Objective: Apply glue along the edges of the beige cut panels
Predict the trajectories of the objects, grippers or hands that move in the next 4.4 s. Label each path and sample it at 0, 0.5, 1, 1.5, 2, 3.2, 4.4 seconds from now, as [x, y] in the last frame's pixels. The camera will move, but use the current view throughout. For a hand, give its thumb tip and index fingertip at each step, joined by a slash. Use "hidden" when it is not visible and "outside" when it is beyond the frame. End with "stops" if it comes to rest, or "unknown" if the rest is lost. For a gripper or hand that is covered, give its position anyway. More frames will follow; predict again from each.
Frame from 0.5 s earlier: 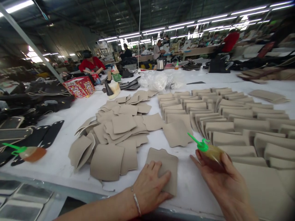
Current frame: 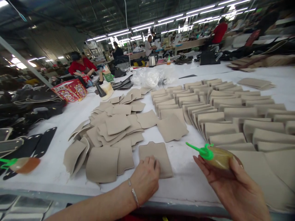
glue squeeze bottle with green nozzle: [220, 160] [224, 174] [205, 166] [199, 165] [199, 166] [195, 178] hidden
beige cut panel: [155, 159] [152, 153] [152, 151] [152, 151] [152, 151] [152, 153] [154, 154]
left hand: [154, 176]/[157, 162] [156, 160]/[162, 155] [163, 155]/[166, 151] [163, 155]/[168, 151] [163, 156]/[169, 151] [163, 156]/[166, 148] [159, 151]/[162, 145]
right hand: [229, 156]/[224, 154] [217, 176]/[222, 158] [195, 169]/[204, 152] [191, 167]/[198, 152] [192, 164]/[198, 151] [188, 178]/[193, 164] unknown

